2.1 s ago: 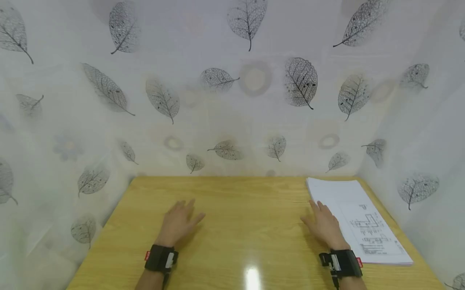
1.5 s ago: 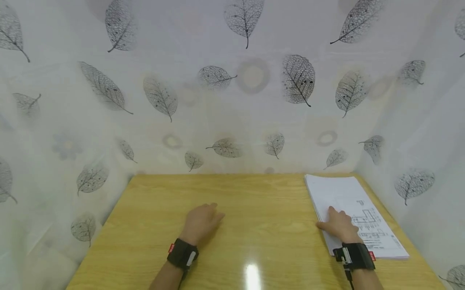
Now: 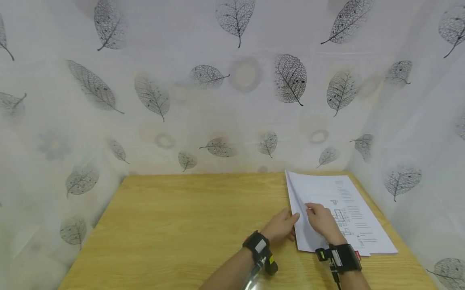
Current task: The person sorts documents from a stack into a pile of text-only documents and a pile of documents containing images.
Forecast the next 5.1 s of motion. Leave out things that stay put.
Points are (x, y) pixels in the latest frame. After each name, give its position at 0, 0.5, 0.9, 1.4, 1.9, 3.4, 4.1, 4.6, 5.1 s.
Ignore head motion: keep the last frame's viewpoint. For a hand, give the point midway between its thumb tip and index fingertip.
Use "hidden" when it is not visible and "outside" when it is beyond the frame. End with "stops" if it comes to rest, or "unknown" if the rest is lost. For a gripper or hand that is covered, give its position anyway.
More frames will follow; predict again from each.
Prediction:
white document with a small diagram: (323, 209) (322, 209) (308, 202) (297, 197) (284, 200) (218, 211) (199, 211) (184, 213) (176, 214)
left hand: (298, 219) (298, 225) (283, 215) (270, 212) (257, 210) (193, 223) (171, 222) (155, 225) (143, 229)
right hand: (306, 209) (307, 209) (325, 212) (328, 210) (313, 207) (242, 218) (222, 222) (208, 223) (201, 226)

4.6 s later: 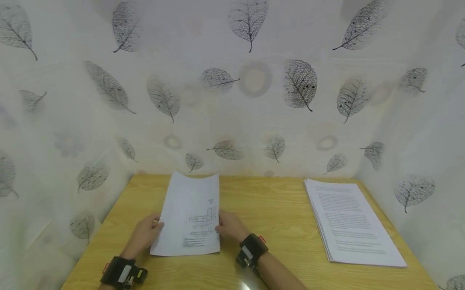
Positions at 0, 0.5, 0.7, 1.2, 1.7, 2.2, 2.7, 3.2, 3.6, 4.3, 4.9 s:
left hand: (161, 224) (149, 227) (153, 228) (161, 225) (162, 225) (165, 226) (188, 225) (217, 230) (239, 232) (270, 229) (301, 227)
right hand: (213, 224) (206, 227) (209, 228) (217, 226) (217, 226) (218, 226) (227, 222) (268, 207) (310, 207) (325, 212) (324, 214)

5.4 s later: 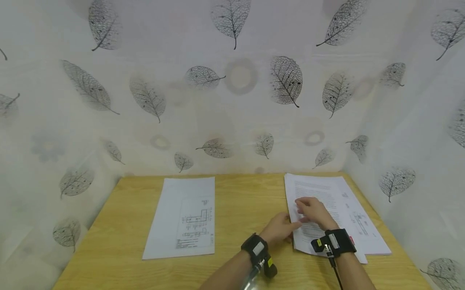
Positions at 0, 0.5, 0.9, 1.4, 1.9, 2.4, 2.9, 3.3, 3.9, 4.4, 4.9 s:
white document with full-page text: (320, 211) (318, 212) (300, 208) (278, 202) (267, 209) (262, 210) stops
left hand: (299, 222) (288, 224) (271, 220) (251, 215) (241, 227) (240, 220) (236, 225) (236, 223) (246, 227) (265, 238) (292, 231)
right hand: (296, 204) (307, 206) (318, 206) (304, 205) (292, 208) (288, 208) (287, 210) (289, 211) (315, 210) (343, 220) (343, 219)

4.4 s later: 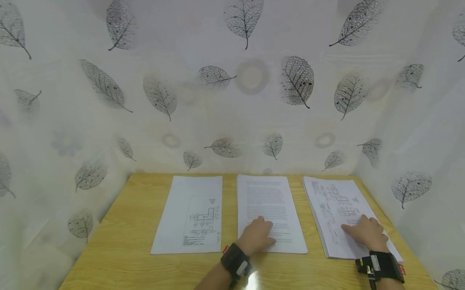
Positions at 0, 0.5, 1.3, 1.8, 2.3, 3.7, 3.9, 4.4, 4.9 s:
white document with large technical drawings: (346, 215) (346, 215) (346, 215) (342, 213) (343, 213) (331, 211) (329, 211) (320, 203) (314, 209)
left hand: (272, 239) (299, 233) (326, 240) (330, 238) (330, 236) (308, 215) (310, 219) (297, 216) (293, 212)
right hand: (352, 224) (353, 224) (350, 222) (349, 221) (350, 221) (345, 219) (345, 218) (347, 217) (343, 219)

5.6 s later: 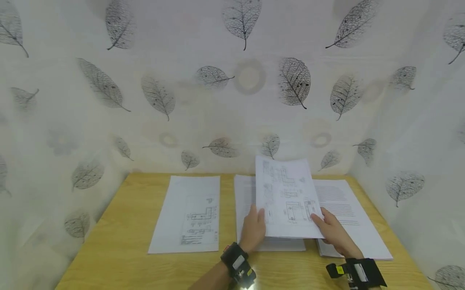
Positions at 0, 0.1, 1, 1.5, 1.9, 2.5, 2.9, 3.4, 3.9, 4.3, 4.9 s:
white document with large technical drawings: (287, 198) (284, 197) (245, 200) (241, 202) (237, 207) (213, 202) (196, 207) (190, 210) stops
left hand: (263, 210) (259, 209) (222, 211) (215, 215) (211, 217) (183, 213) (166, 212) (159, 219) (158, 218) (162, 218) (188, 213)
right hand: (311, 210) (309, 209) (271, 209) (267, 211) (262, 212) (236, 219) (219, 215) (212, 220) (210, 220) (212, 221) (242, 214)

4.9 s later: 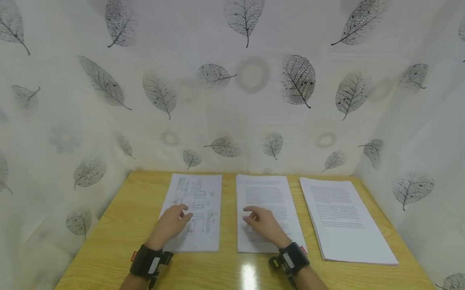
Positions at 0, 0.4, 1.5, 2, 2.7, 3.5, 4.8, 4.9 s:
white document with partial-page text: (343, 216) (343, 216) (342, 216) (342, 216) (340, 216) (327, 214) (293, 200) (290, 201)
left hand: (189, 212) (214, 215) (273, 230) (290, 233) (307, 222) (305, 229) (265, 212) (263, 209)
right hand: (243, 215) (297, 207) (321, 219) (323, 217) (321, 212) (311, 214) (322, 206) (319, 206)

